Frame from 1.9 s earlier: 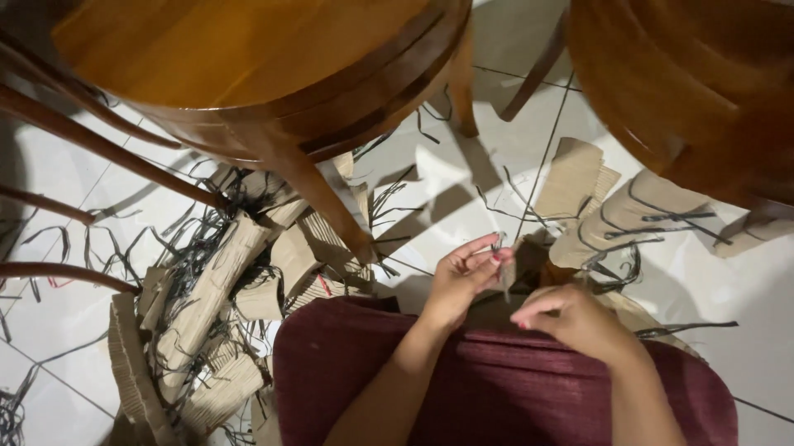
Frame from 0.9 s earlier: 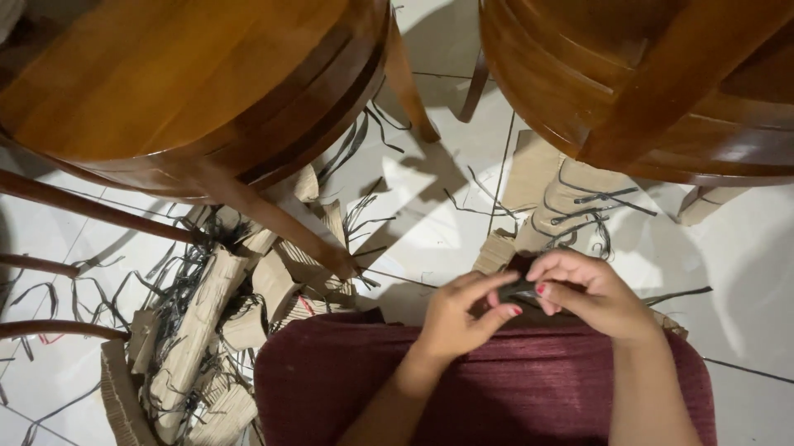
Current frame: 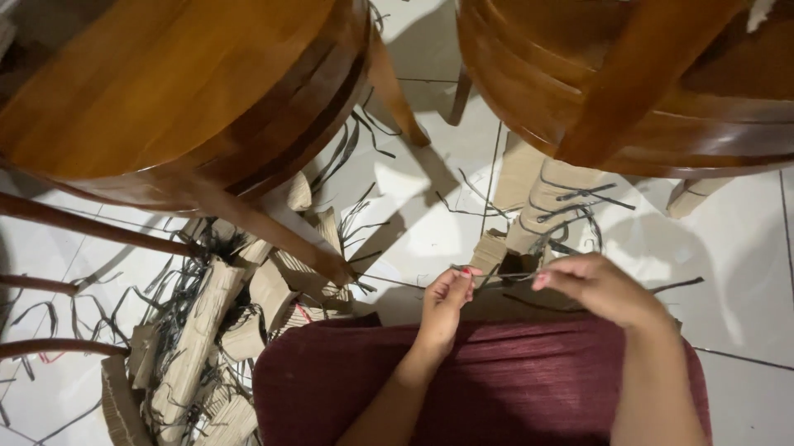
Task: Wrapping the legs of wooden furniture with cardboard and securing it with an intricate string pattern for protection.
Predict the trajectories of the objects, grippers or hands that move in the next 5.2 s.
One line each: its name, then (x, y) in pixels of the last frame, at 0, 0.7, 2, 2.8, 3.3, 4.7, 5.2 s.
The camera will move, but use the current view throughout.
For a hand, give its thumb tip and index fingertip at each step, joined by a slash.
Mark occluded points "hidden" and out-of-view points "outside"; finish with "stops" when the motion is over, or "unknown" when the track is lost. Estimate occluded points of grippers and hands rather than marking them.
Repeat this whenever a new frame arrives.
black plastic string: (504, 278) (549, 245) (537, 243) (529, 254) (537, 248) (524, 242) (520, 251)
left hand: (467, 272)/(480, 276) (521, 293)/(510, 262) (509, 229)/(513, 227) (510, 236)/(510, 230) (531, 249)/(522, 246) (517, 237)/(515, 245) (517, 234)/(512, 233)
right hand: (540, 277)/(532, 280) (581, 239)/(571, 228) (562, 232)/(556, 237) (555, 238)/(560, 244) (555, 256)/(548, 258) (522, 254)/(516, 257) (525, 260)/(526, 260)

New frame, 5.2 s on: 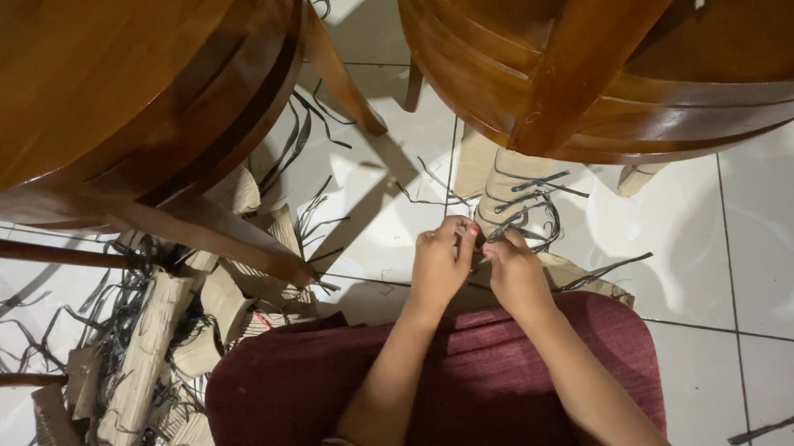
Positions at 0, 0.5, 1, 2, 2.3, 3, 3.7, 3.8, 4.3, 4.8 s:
left hand: (477, 229)/(472, 227) (477, 248)/(483, 252) (437, 232)/(440, 228) (473, 248)/(479, 243) (477, 245)/(480, 239) (474, 244)/(477, 245) (478, 253)/(474, 240) stops
right hand: (487, 252)/(488, 252) (486, 258)/(480, 254) (486, 266)/(486, 265) (498, 262)/(496, 253) (478, 264)/(481, 259) (477, 269)/(471, 258) (488, 249)/(492, 243) (486, 250)/(490, 243) (485, 245)/(483, 241) (483, 246)/(480, 240)

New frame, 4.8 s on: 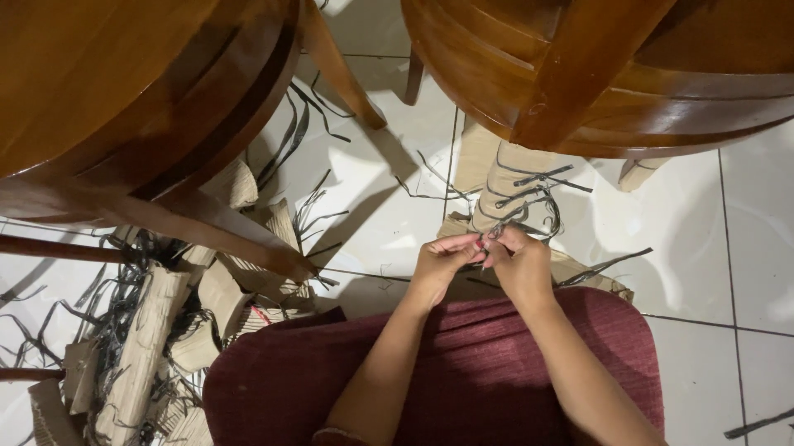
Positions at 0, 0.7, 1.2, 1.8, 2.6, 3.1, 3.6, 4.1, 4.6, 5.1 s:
round wooden table: (127, 103) (127, 103) (127, 103) (127, 103) (127, 103) (127, 103) (127, 103) (153, 91) (153, 106) (126, 100)
left hand: (482, 247)/(479, 235) (482, 242)/(480, 234) (480, 244)/(478, 237) (474, 240)/(475, 235) (467, 221)/(473, 223) (463, 300)/(452, 278) (445, 358)/(439, 365) (273, 252)/(226, 230) (265, 243)/(241, 220) (262, 238)/(235, 219)
right hand: (484, 242)/(481, 237) (492, 251)/(494, 245) (478, 252)/(486, 244) (473, 253)/(489, 249) (496, 260)/(499, 255) (472, 293)/(486, 284) (425, 310)/(425, 307) (344, 255)/(326, 240) (339, 254)/(336, 243) (421, 242)/(427, 233)

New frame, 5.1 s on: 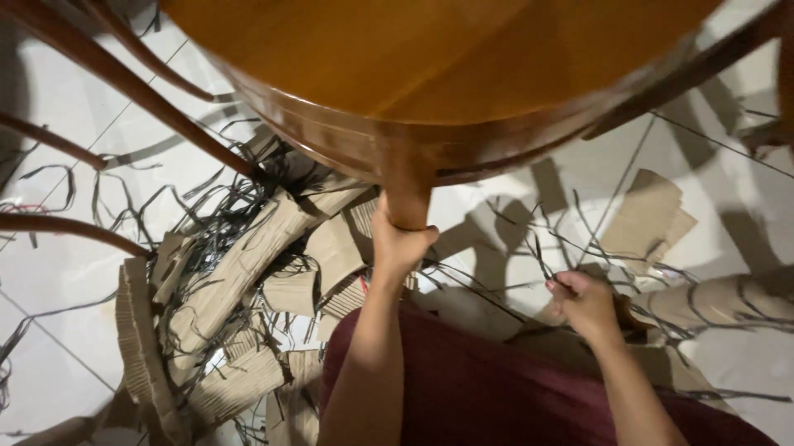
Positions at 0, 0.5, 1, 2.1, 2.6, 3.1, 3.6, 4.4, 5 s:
black plastic string: (543, 263) (574, 289) (666, 353) (648, 318) (643, 318) (643, 316) (638, 316) (649, 340) (641, 343)
round wooden table: (428, 50) (403, 22) (460, 51) stops
left hand: (435, 228)/(416, 197) (446, 245)/(407, 214) (609, 374)/(613, 321) (624, 302)/(637, 299) (628, 304)/(624, 284) (624, 301)/(611, 258) (618, 301)/(611, 302) (644, 354)/(642, 356) (644, 348)/(652, 353)
right hand: (550, 286)/(555, 278) (583, 317)/(582, 310) (729, 384)/(715, 388) (677, 325)/(666, 321) (670, 306)/(662, 304) (663, 310)/(657, 310) (659, 317)/(656, 318) (641, 354)/(641, 356) (638, 358)/(631, 357)

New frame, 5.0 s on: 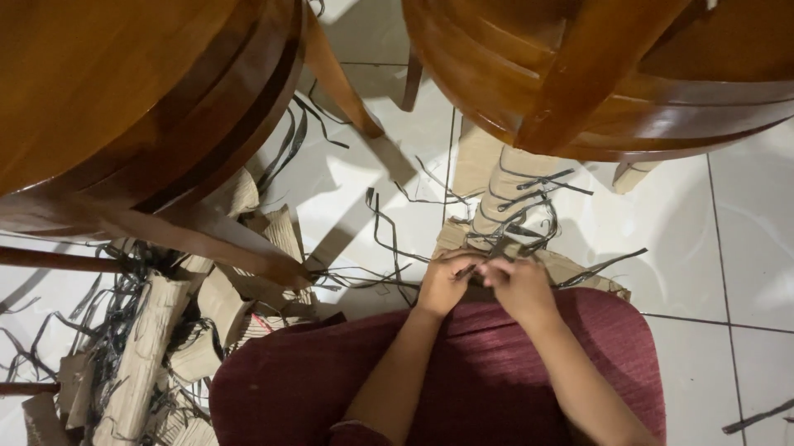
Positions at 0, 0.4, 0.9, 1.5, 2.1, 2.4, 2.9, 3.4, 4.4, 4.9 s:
black plastic string: (481, 261) (481, 253) (472, 242) (468, 253) (484, 238) (481, 238) (485, 239) (489, 240) (474, 247) (471, 243)
left hand: (484, 265)/(489, 266) (475, 258)/(477, 259) (464, 236)/(461, 230) (463, 252)/(467, 254) (450, 220)/(460, 230) (442, 217)/(451, 227) (460, 235)/(459, 236) (469, 234)/(473, 236) (470, 249)/(469, 237) (466, 252)/(466, 239)
right hand: (483, 275)/(482, 276) (486, 263)/(488, 255) (477, 256)/(470, 257) (471, 267)/(470, 259) (492, 261)/(490, 256) (498, 257)/(501, 248) (499, 254)/(501, 247) (477, 265)/(475, 259) (467, 264)/(466, 257) (470, 245)/(468, 244)

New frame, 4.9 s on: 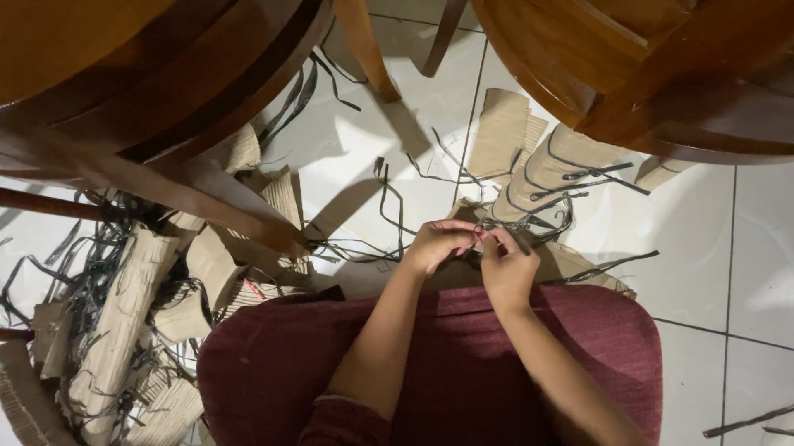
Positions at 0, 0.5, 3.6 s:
left hand: (478, 239)/(479, 226) (476, 237)/(477, 222) outside/(499, 439)
right hand: (485, 233)/(483, 232) (486, 243)/(479, 232) (468, 154)/(476, 129)

